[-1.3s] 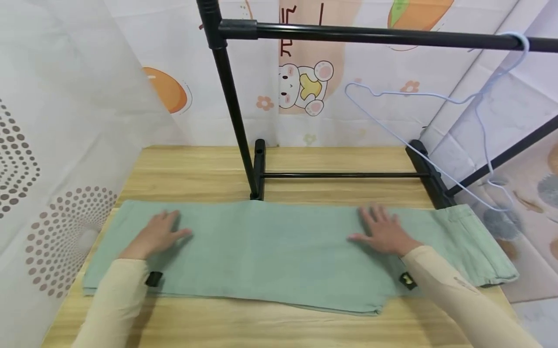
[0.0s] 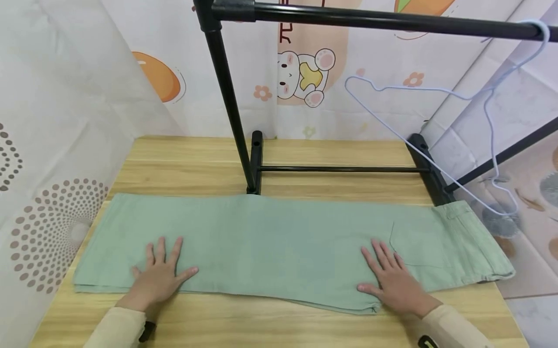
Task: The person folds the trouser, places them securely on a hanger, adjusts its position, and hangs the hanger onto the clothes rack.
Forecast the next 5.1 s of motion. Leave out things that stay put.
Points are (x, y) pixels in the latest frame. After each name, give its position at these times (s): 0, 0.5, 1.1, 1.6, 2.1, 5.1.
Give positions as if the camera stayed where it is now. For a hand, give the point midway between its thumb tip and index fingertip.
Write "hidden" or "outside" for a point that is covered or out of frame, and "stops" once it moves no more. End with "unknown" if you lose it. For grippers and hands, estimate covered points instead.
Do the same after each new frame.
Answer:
left hand: (183, 255) (131, 253) (168, 219) (151, 221) (123, 227) unknown
right hand: (362, 268) (416, 255) (371, 225) (368, 224) (463, 218) (340, 228)

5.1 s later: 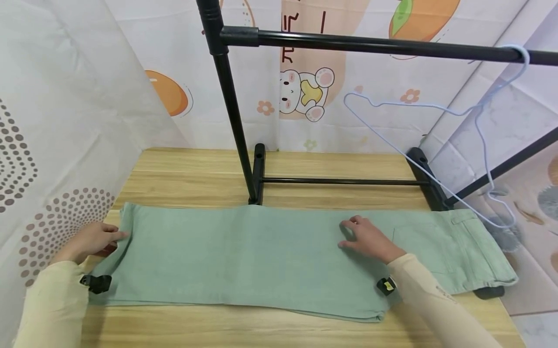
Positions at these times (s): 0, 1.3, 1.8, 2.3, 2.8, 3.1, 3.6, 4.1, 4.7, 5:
light green trousers: hidden hidden hidden (307, 258) (311, 259) (315, 259) (318, 259) (321, 259) (326, 260) (329, 259)
right hand: (340, 237) (346, 252) (349, 254) unknown

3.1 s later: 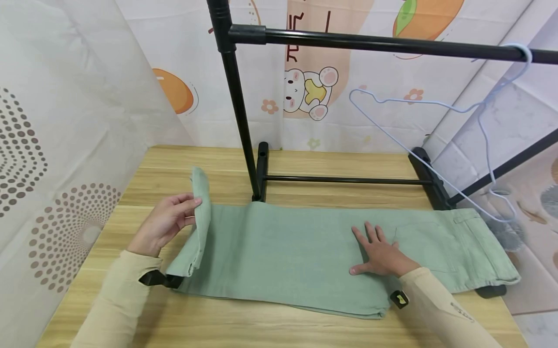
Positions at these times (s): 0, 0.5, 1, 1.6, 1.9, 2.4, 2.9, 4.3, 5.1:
light green trousers: (317, 256) (320, 257) (324, 257) (329, 258) (333, 257) (336, 257) (339, 257) (347, 261) (366, 248)
left hand: (197, 202) (210, 204) (228, 207) (255, 217) (266, 209) (281, 212) (299, 217) (311, 223) (307, 213)

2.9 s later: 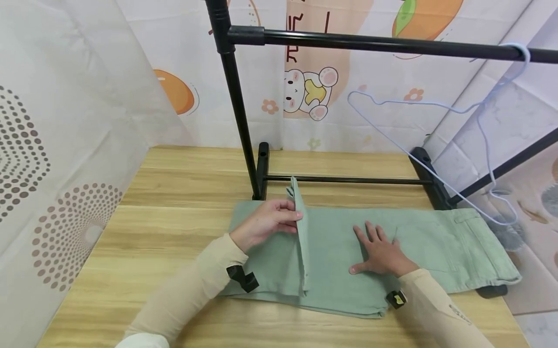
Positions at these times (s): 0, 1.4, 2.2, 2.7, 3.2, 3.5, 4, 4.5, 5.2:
light green trousers: (338, 256) (347, 260) (365, 247) (363, 248) (365, 247) (370, 247) (371, 247) (372, 246) (354, 254)
left hand: (298, 217) (310, 223) (306, 213) (307, 215) (296, 220) (278, 240) (276, 275) (263, 265) (231, 250)
right hand: (352, 251) (327, 229) (307, 236) (307, 251) (311, 246) (316, 243) (314, 237) (318, 234) (334, 226)

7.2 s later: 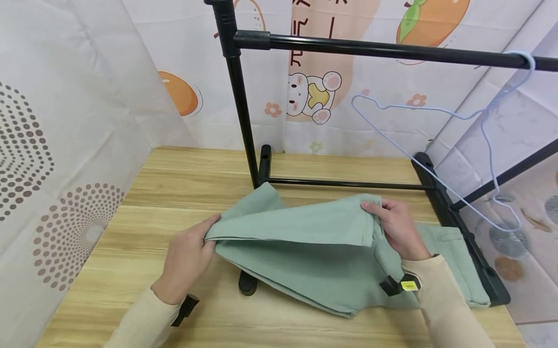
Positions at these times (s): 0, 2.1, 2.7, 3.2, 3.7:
light green trousers: (344, 251) (361, 258) (366, 259) stops
left hand: (210, 227) (264, 271) (265, 278) stops
right hand: (362, 208) (458, 238) (475, 247) (475, 265) unknown

